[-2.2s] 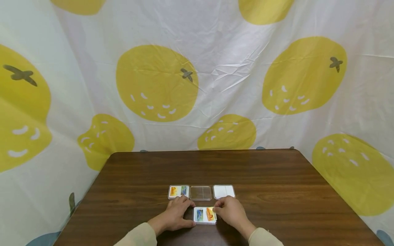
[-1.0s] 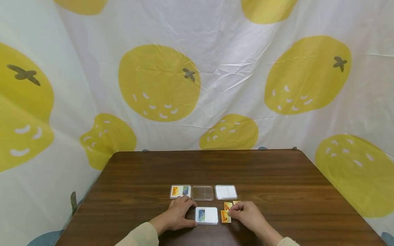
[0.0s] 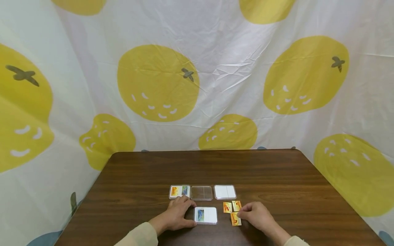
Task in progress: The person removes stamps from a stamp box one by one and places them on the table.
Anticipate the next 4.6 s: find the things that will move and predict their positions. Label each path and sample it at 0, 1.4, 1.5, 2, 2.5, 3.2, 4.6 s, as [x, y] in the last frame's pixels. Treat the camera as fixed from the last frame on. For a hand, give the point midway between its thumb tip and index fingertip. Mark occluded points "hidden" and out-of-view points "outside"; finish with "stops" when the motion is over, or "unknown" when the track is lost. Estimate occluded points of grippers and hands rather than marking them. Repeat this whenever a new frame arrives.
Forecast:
orange-yellow stamp: [236, 219] [228, 222] stops
right hand: [238, 209] [233, 211] [233, 210] [230, 205] [222, 197] [208, 200] [204, 204]

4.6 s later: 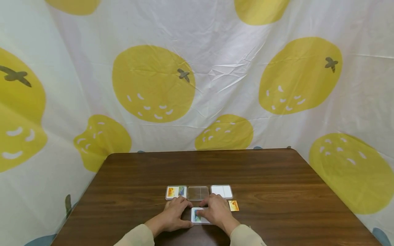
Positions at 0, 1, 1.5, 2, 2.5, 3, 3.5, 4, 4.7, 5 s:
blue-green stamp: [198, 215] [198, 214] [198, 214] [198, 214] [198, 214] [198, 212] [200, 210] [210, 203] [224, 208] [234, 212]
right hand: [201, 205] [201, 204] [201, 204] [202, 204] [202, 203] [203, 203] [205, 201] [215, 197] [229, 200] [237, 204]

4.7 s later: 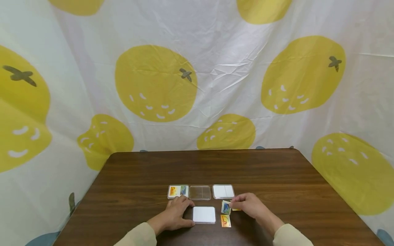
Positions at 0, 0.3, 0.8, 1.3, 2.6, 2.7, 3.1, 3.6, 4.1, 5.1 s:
blue-green stamp: [226, 208] [236, 211] [243, 219] [239, 219] stops
left hand: [197, 211] [197, 211] [197, 210] [197, 210] [197, 210] [197, 210] [197, 210] [197, 210] [197, 210] [196, 187]
right hand: [231, 200] [240, 204] [246, 208] [241, 208] [229, 197] [227, 195] [219, 190] [210, 187] [206, 186] [206, 188]

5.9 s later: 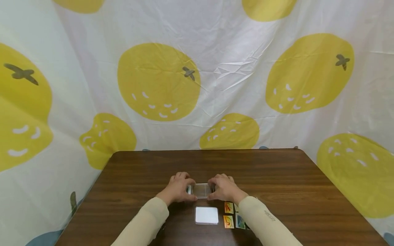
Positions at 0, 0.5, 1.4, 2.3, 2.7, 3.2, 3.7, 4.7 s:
clear plastic stamp box lid: [203, 191] [203, 192] [206, 205] [206, 214] stops
left hand: [198, 188] [199, 189] [201, 202] [202, 209] stops
right hand: [210, 188] [211, 189] [214, 201] [214, 210] stops

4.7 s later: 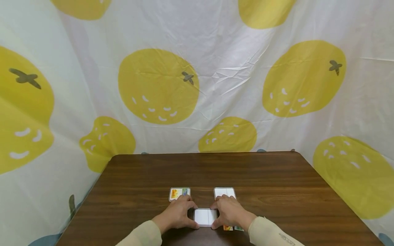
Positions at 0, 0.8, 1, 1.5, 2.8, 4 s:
left hand: [200, 213] [200, 214] [201, 213] [201, 210] [182, 192] [179, 188]
right hand: [213, 213] [212, 213] [212, 212] [211, 210] [205, 192] [195, 189]

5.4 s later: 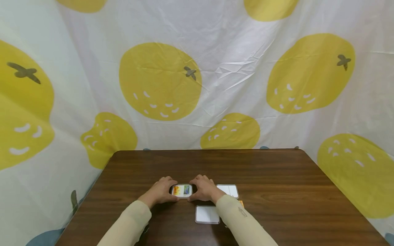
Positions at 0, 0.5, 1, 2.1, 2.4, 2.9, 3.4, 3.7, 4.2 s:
clear plastic stamp box lid: [182, 191] [182, 191] [182, 191] [182, 191] [181, 190] [179, 189] [175, 189] [171, 189] [162, 189]
left hand: [182, 187] [183, 187] [183, 187] [182, 188] [181, 187] [179, 186] [175, 185] [172, 185] [164, 186]

